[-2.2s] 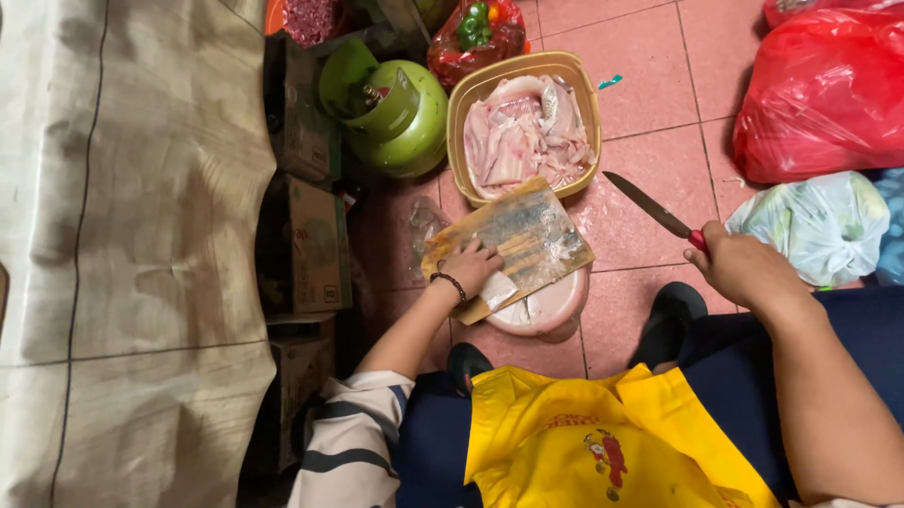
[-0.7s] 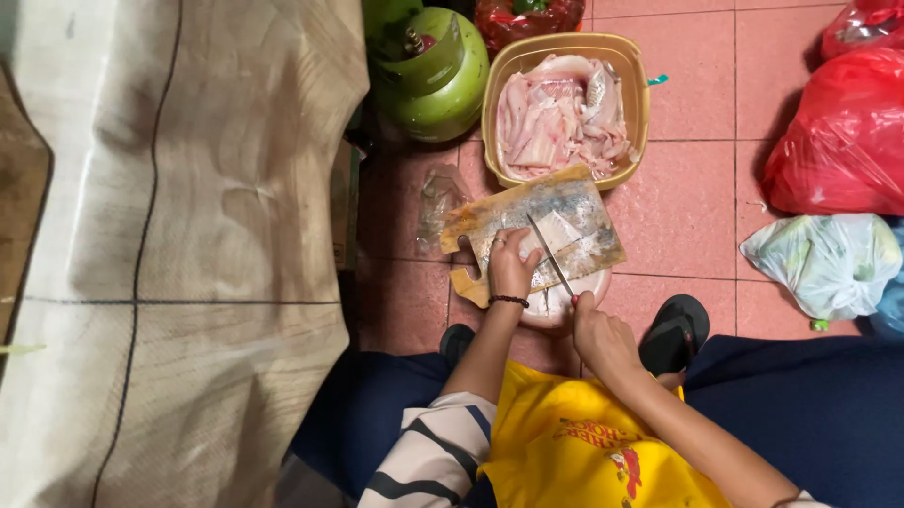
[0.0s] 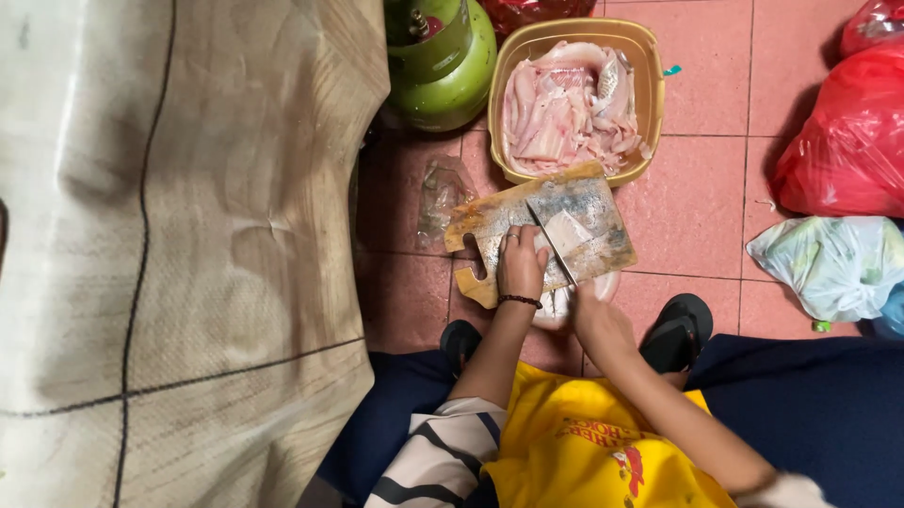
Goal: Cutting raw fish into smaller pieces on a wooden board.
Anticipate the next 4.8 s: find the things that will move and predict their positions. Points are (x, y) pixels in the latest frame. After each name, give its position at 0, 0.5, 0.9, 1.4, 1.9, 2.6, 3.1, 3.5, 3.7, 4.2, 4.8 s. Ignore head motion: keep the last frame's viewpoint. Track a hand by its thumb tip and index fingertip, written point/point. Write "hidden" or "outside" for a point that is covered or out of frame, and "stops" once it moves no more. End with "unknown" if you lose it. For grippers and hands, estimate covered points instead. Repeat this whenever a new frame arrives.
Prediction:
red-handled kitchen knife: (557, 255) (571, 249) (563, 267) (567, 252) (568, 260) (555, 266) (559, 269) (561, 269) (573, 257) (545, 249) (547, 238)
left hand: (544, 251)/(537, 231) (541, 260)/(533, 247) (546, 243)/(534, 230) (554, 260)/(540, 227) (523, 244)/(506, 226) (545, 253)/(541, 240) (547, 255)/(540, 242) (546, 257)/(536, 240) (543, 255)/(539, 244) (542, 256)/(539, 247) (545, 262)/(541, 249)
right hand: (583, 306)/(583, 298) (585, 293)/(598, 297) (582, 308)/(589, 312) (585, 300)/(596, 306) (587, 305)/(598, 310) (597, 324)/(591, 310) (598, 333)/(598, 308) (599, 334)/(598, 315) (593, 304)/(602, 306) (578, 295)/(575, 280) (575, 282)/(575, 274)

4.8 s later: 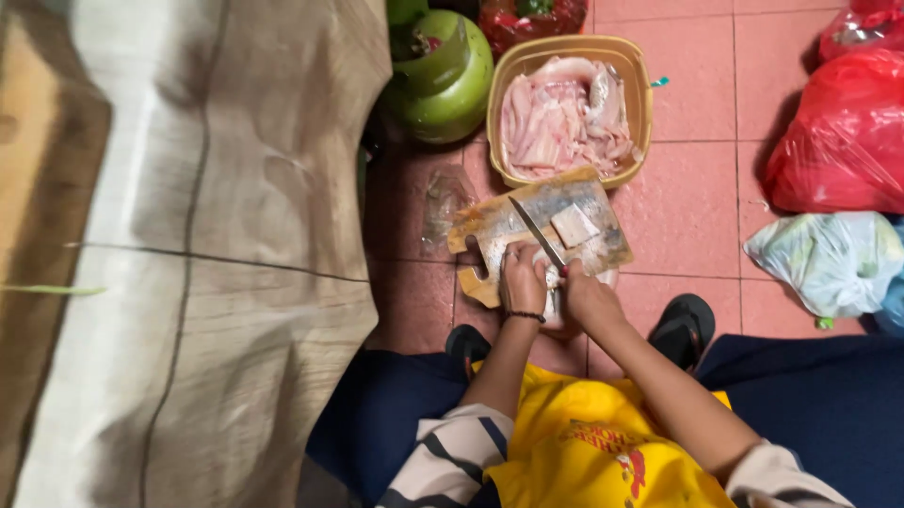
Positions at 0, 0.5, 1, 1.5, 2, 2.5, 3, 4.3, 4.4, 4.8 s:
red-handled kitchen knife: (544, 243) (554, 271) (565, 283) (560, 275) (543, 258) (543, 263) (561, 283) (568, 268) (564, 269) (549, 271)
right hand: (573, 282)/(573, 276) (588, 314)/(585, 312) (595, 338)/(597, 331) (586, 318)/(595, 319) (565, 297)/(572, 298) (574, 309)/(574, 301) (590, 321)/(597, 327) (596, 308)/(604, 315) (593, 309)/(601, 314) (579, 309)/(584, 311)

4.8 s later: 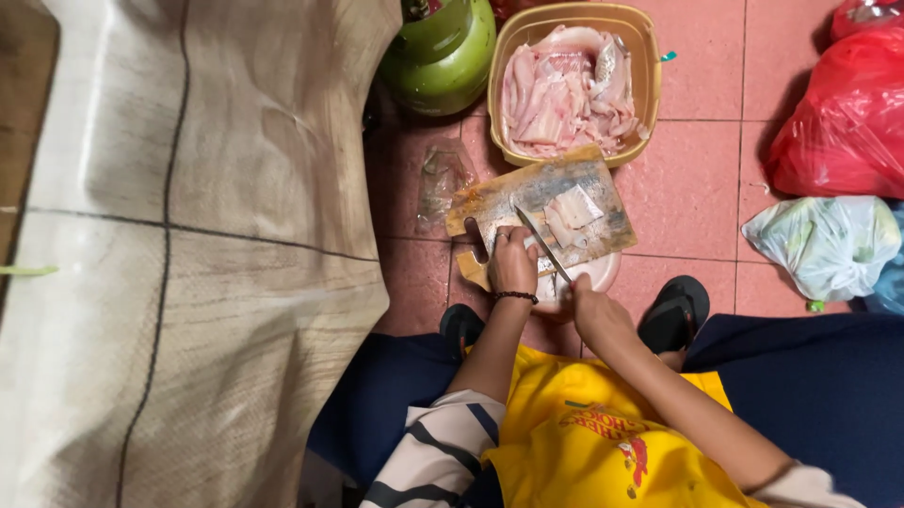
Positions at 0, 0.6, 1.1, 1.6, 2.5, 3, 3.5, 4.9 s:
right hand: (578, 291)/(581, 294) (572, 293)/(569, 279) (584, 287)/(592, 295) (564, 285)/(571, 285) (592, 299)/(597, 304) (574, 295)/(575, 286) (573, 299)/(574, 289) (583, 316)/(582, 301)

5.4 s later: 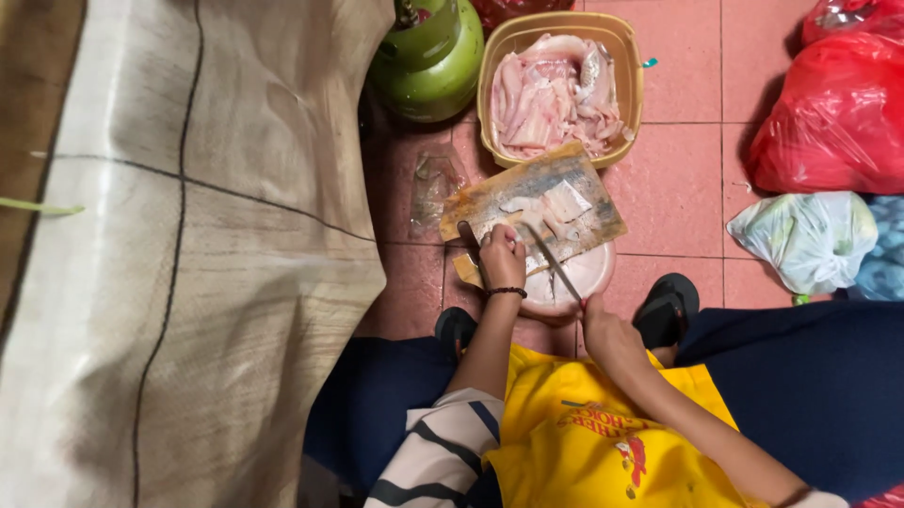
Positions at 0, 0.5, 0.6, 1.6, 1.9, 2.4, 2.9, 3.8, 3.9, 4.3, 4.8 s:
red-handled kitchen knife: (558, 270) (542, 265) (539, 259) (522, 238) (542, 273) (550, 261) (631, 236) (642, 241) stops
long raw fish fillet: (511, 236) (512, 240) (514, 240) (509, 241) (512, 242) (511, 244) (538, 215) (520, 224) (521, 193) (554, 103) (554, 103)
left hand: (520, 247)/(512, 240) (522, 249)/(515, 242) (522, 249)/(516, 242) (521, 249)/(515, 244) (521, 251)/(516, 246) (520, 253)/(510, 237) (570, 234)/(531, 187) (530, 232)/(531, 216) (537, 186)/(537, 192) (540, 205)/(551, 193) (526, 157)/(528, 146)
right hand: (590, 316)/(592, 314) (569, 300)/(575, 306) (561, 295)/(570, 298) (545, 285)/(550, 275) (579, 331)/(580, 322) (576, 294)/(583, 295) (682, 269)/(680, 259) (694, 275)/(686, 264) stops

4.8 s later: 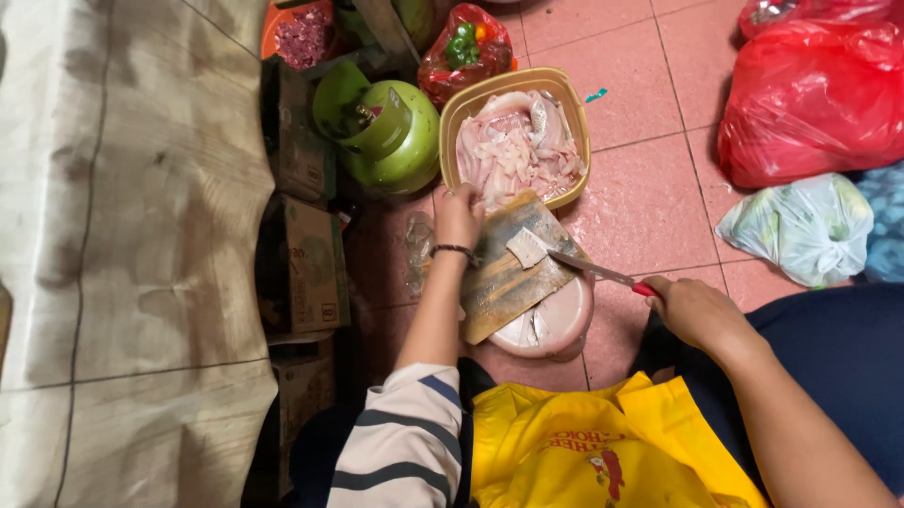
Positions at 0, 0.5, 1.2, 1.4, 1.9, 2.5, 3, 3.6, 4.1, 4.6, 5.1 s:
red-handled kitchen knife: (603, 272) (608, 277) (629, 297) (627, 267) (554, 294) (553, 298) (543, 284) (555, 296) (556, 293) (546, 285) (522, 264)
square piece of raw fish: (527, 247) (527, 247) (541, 266) (541, 274) (525, 276) stops
left hand: (478, 207)/(478, 197) (483, 227)/(478, 210) (532, 270)/(539, 239) (527, 273)/(526, 267) (530, 284)/(525, 270) (535, 282)/(527, 266) (537, 285)/(524, 264) (531, 281)/(524, 265) stops
right hand: (654, 301)/(650, 286) (660, 304)/(655, 294) (681, 319)/(673, 310) (676, 305)/(682, 305) (586, 345)/(590, 343) (587, 352)/(590, 350) (566, 339)/(574, 341) (588, 351)/(594, 338) (586, 347)/(595, 344) (579, 329)/(588, 328) (549, 304)/(557, 306)

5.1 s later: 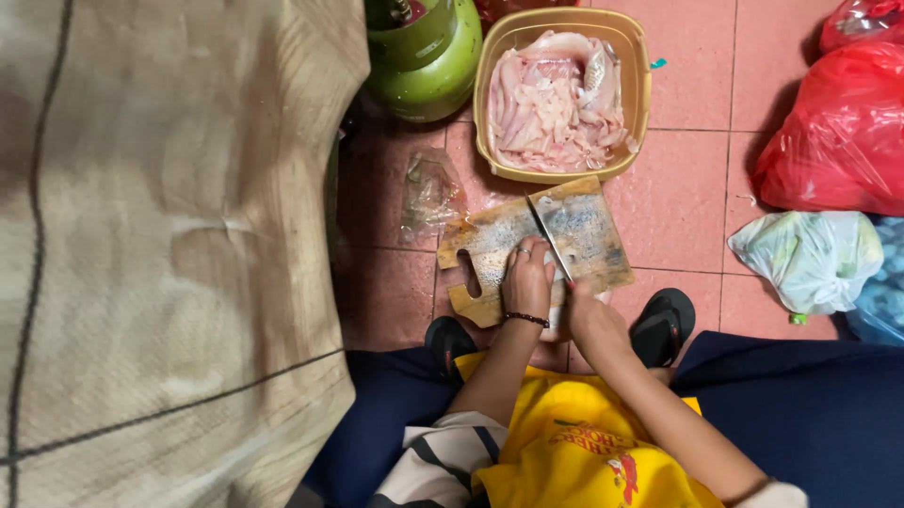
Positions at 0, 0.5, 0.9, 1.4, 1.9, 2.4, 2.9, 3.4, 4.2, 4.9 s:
red-handled kitchen knife: (555, 248) (559, 260) (565, 246) (547, 243) (559, 270) (575, 270) (549, 252) (570, 252) (566, 297) (561, 292)
square piece of raw fish: (552, 264) (553, 266) (546, 259) (545, 258) (547, 260) (547, 257) (543, 262) (539, 262) stops
left hand: (553, 265)/(549, 247) (553, 268)/(548, 250) (552, 264)/(544, 245) (549, 261)/(544, 244) (550, 263)/(544, 246) (549, 263)/(544, 249) (547, 266)/(541, 251) (547, 270)/(536, 253) stops
right hand: (577, 298)/(580, 301) (586, 312)/(584, 309) (592, 289)/(595, 292) (564, 289)/(569, 291) (585, 332)/(589, 313) (599, 319)/(605, 324) (569, 302)/(574, 297) (592, 307)/(595, 299) (587, 360)/(600, 355) (589, 346)/(596, 347)

